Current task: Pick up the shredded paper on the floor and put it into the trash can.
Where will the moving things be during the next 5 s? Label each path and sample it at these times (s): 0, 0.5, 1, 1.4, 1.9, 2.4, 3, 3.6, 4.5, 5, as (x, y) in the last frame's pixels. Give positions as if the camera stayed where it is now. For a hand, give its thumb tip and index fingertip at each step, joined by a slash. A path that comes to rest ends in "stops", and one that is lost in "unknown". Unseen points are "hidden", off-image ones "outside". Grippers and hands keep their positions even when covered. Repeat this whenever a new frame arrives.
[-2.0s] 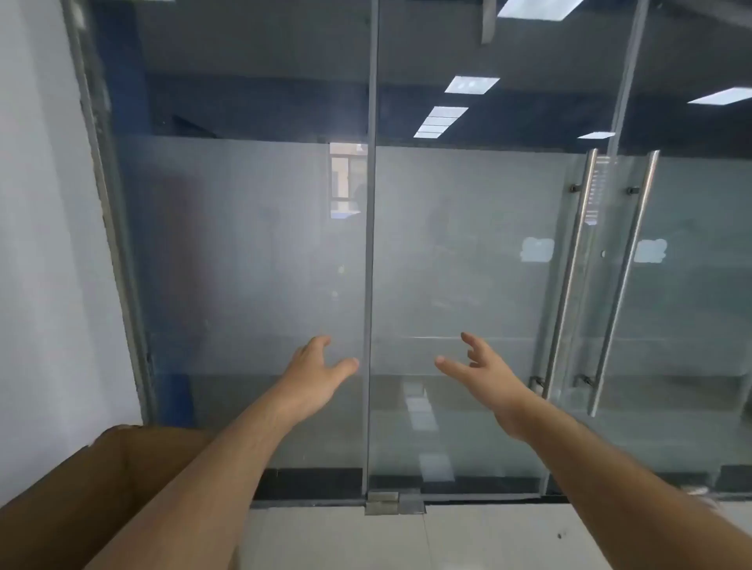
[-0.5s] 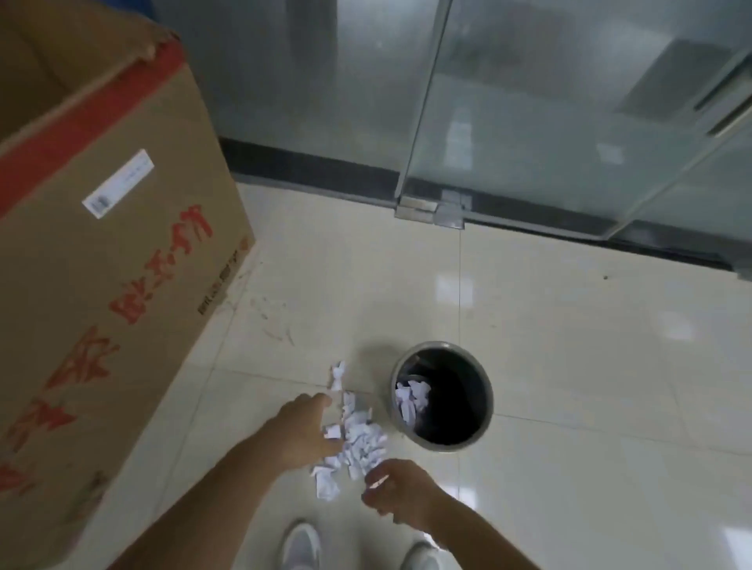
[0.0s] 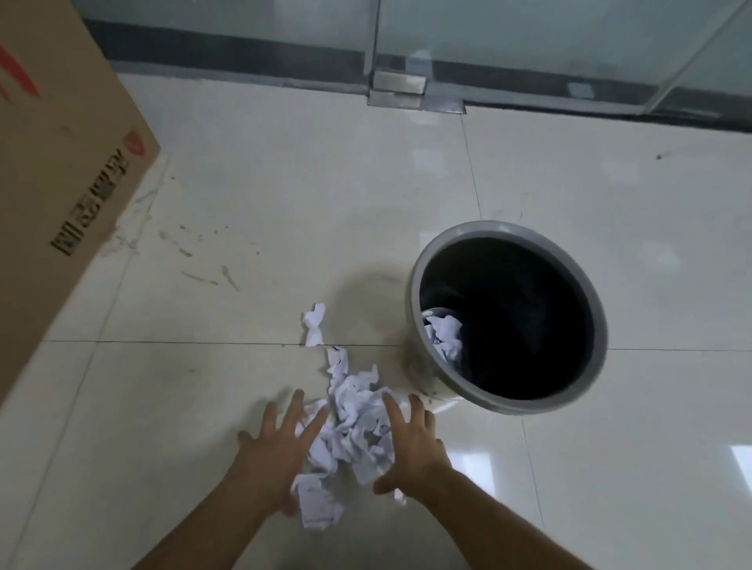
bunch of shredded white paper: (353, 425) (356, 410) (319, 371) (489, 224) (531, 271) (450, 338) stops
small white paper scraps: (324, 343) (324, 343) (324, 343) (324, 343) (324, 343) (324, 343) (324, 343) (339, 393) (369, 197) (511, 225)
crumpled white paper piece: (316, 502) (316, 502) (316, 502) (316, 502) (316, 502) (316, 502) (316, 502) (345, 453) (455, 210) (618, 237)
left hand: (297, 505)/(322, 400) (350, 450)/(355, 419) (315, 411)/(312, 376) (465, 275)/(480, 221) (510, 311)/(524, 267) (474, 290)/(479, 226) (332, 373)/(328, 307) (328, 381)/(332, 372) (379, 227)/(384, 214) (520, 249)/(523, 238)
right hand: (368, 487)/(387, 390) (368, 446)/(370, 399) (329, 394)/(327, 360) (487, 263)/(505, 218) (550, 313)/(564, 272) (505, 333)/(529, 260) (347, 485)/(363, 406) (344, 465)/(342, 444) (422, 237)/(430, 246) (556, 260)/(563, 272)

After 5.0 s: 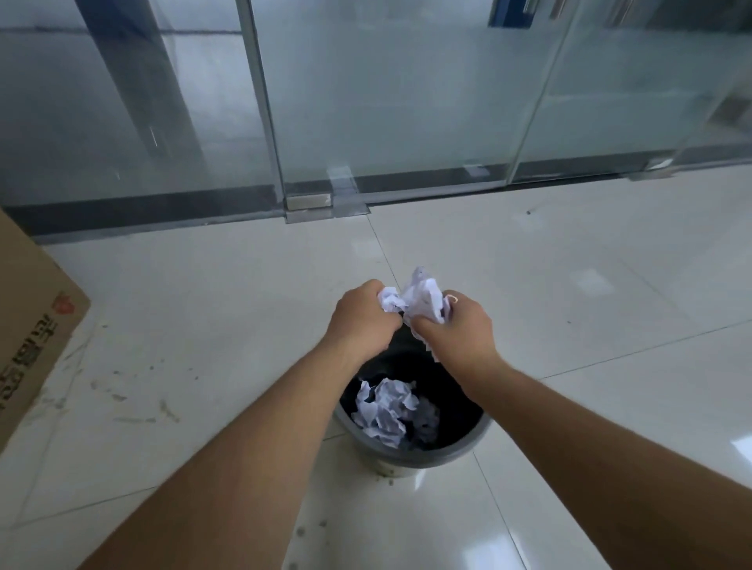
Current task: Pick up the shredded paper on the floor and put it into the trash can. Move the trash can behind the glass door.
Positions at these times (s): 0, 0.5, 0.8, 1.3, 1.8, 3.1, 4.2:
gray-rimmed trash can: (411, 405) (411, 405) (411, 381) (393, 343) hidden hidden hidden
left hand: (392, 318)/(394, 309) (355, 332)/(336, 303) (348, 357)/(334, 338) (297, 319)/(303, 317) unknown
right hand: (420, 320)/(431, 328) (438, 319)/(465, 290) (469, 369)/(482, 341) (488, 332)/(468, 308) unknown

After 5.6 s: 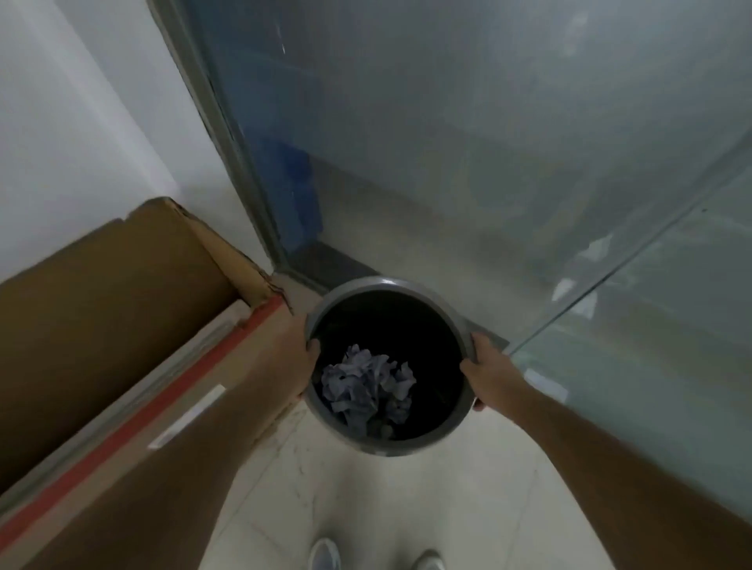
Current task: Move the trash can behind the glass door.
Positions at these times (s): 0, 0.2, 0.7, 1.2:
gray-rimmed trash can: (389, 365) (387, 422) stops
left hand: (315, 335)/(302, 317) (334, 401)/(328, 387) (354, 407)/(354, 398) (356, 408)/(347, 391)
right hand: (465, 362)/(466, 335) (449, 420)/(440, 404) (428, 423)/(429, 410) (421, 419)/(424, 406)

